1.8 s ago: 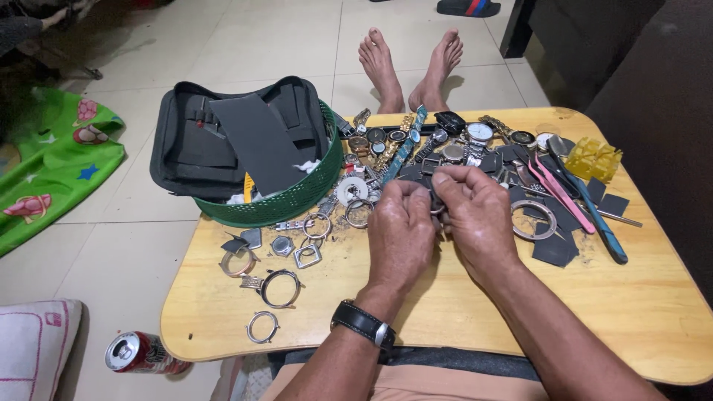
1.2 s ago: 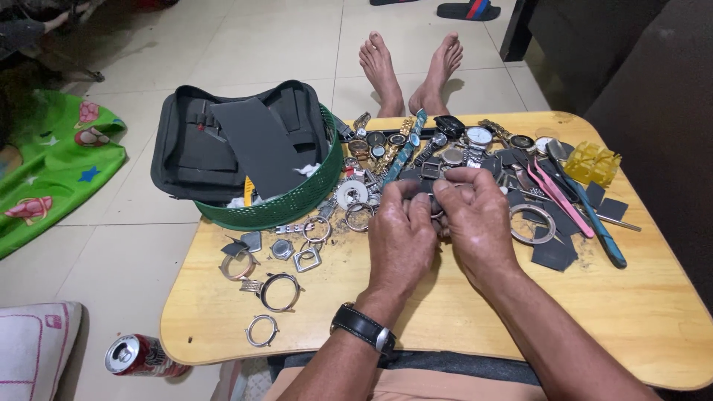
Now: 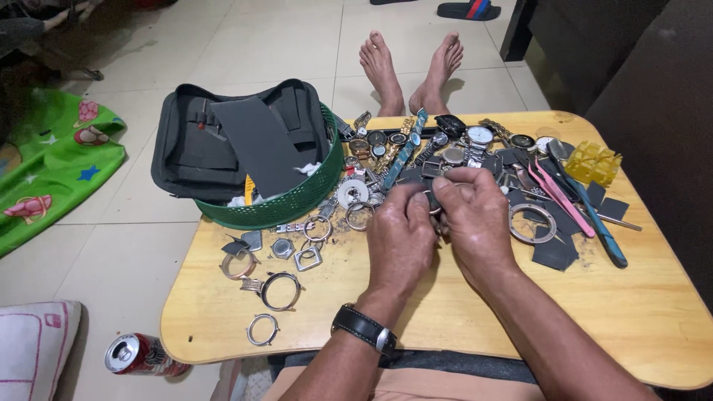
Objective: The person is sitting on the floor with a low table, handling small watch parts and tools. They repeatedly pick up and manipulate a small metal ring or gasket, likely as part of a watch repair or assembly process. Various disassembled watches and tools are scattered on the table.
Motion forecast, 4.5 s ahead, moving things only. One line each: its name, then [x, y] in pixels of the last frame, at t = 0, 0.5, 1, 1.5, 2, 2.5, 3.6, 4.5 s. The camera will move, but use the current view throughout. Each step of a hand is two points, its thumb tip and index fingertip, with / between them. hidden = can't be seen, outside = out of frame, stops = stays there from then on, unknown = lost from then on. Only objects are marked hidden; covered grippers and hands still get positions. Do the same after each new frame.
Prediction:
small dark gray sandpaper piece: [435, 199] [432, 214] [430, 200] [432, 201] [430, 212] [427, 205] [433, 202] [438, 203]
left hand: [418, 195]/[427, 189] [412, 195]/[422, 196] [414, 197]/[423, 193] [415, 197]/[424, 200] [406, 196]/[417, 187] [405, 188]/[413, 192] [417, 195]/[425, 195] [427, 196]/[428, 202]
right hand: [440, 182]/[448, 171] [427, 197]/[441, 180] [433, 182]/[442, 171] [440, 184]/[447, 175] [427, 200]/[439, 182] [429, 190]/[437, 177] [446, 186]/[454, 174] [442, 178]/[451, 169]

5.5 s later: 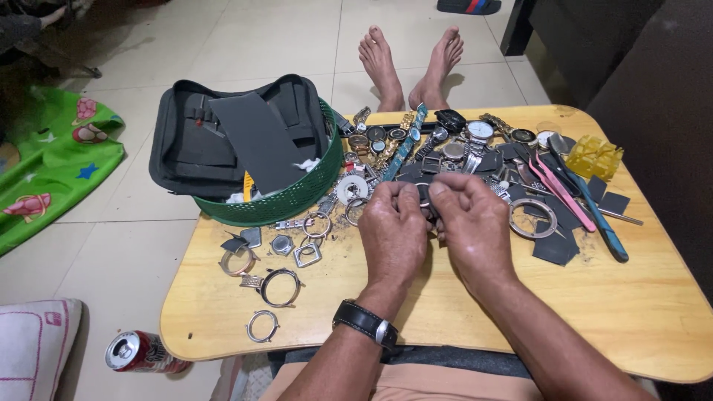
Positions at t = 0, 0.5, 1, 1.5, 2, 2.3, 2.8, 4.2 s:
small silver watch case ring: [423, 196] [427, 202] [422, 201] [422, 201] [428, 207] [431, 210] [430, 209] [423, 196]
right hand: [437, 186]/[437, 178] [439, 183]/[441, 182] [430, 187]/[431, 185] [435, 191]/[435, 193] [439, 192]/[436, 189] [442, 185]/[438, 184] stops

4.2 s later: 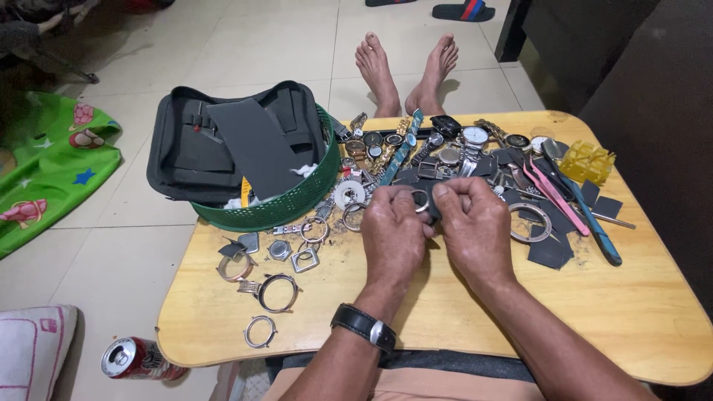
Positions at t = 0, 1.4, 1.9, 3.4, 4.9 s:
left hand: [402, 195]/[415, 188] [408, 195]/[421, 201] [407, 194]/[417, 200] [408, 200]/[416, 199] [411, 199]/[420, 205]

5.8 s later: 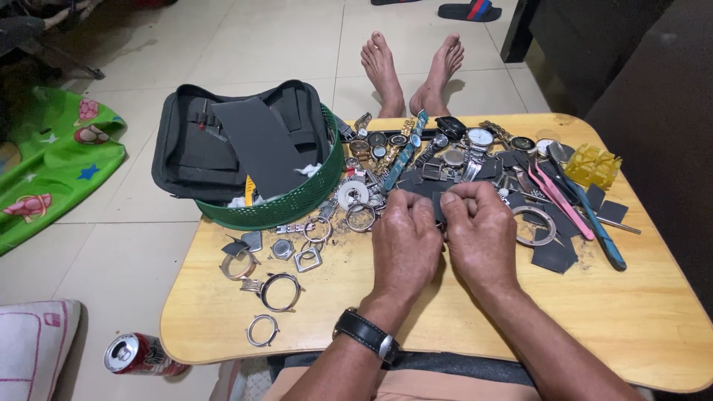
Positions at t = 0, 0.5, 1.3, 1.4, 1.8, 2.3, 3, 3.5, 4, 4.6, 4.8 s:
right hand: [450, 198]/[449, 193] [446, 201]/[443, 196] [454, 190]/[455, 188] [448, 199]/[445, 196] [449, 198]/[446, 195] [446, 199]/[445, 198] [445, 204]/[440, 201] [441, 209]/[439, 204] [441, 193]/[441, 191] stops

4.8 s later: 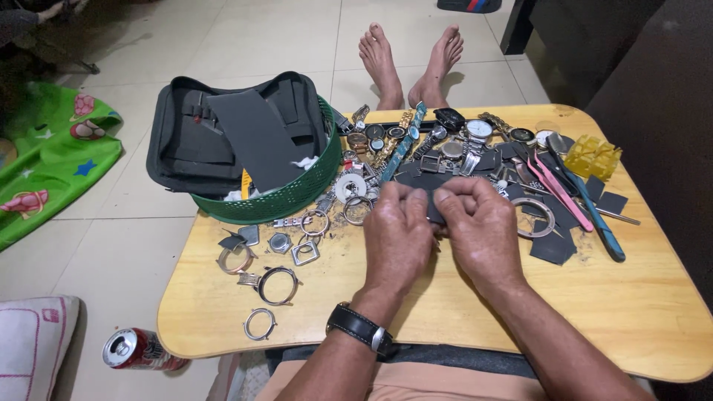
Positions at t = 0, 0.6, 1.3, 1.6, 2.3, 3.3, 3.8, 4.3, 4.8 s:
small silver watch case ring: hidden hidden [436, 213] [432, 211] [422, 206] hidden hidden hidden [424, 202]

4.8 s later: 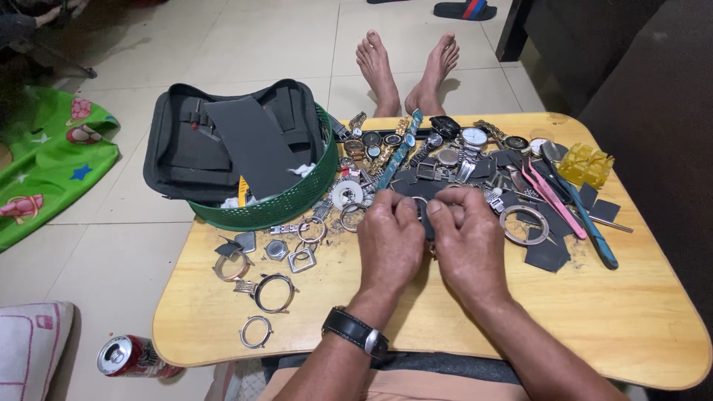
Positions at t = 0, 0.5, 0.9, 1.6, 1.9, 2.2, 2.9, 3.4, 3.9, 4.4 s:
small silver watch case ring: [420, 208] [423, 213] [426, 217] [423, 212] [432, 219] [429, 218] [422, 212] [417, 208] [431, 219] [428, 215]
small dark gray sandpaper piece: [428, 218] [431, 207] [434, 213] [435, 211] [435, 201] [437, 207] [430, 208] [430, 210] [436, 210] [431, 204]
left hand: [405, 204]/[414, 205] [419, 214]/[426, 214] [413, 203]/[419, 204] [418, 207]/[416, 201] [425, 215]/[434, 207] [420, 208]/[425, 204] [410, 203]/[417, 200] [407, 202]/[416, 198] [416, 206]/[413, 192] [415, 206]/[423, 201]
right hand: [436, 202]/[437, 193] [438, 195]/[440, 186] [437, 199]/[441, 193] [444, 197]/[448, 190] [437, 187]/[441, 181] [434, 196]/[442, 189] [436, 194]/[438, 185] stops

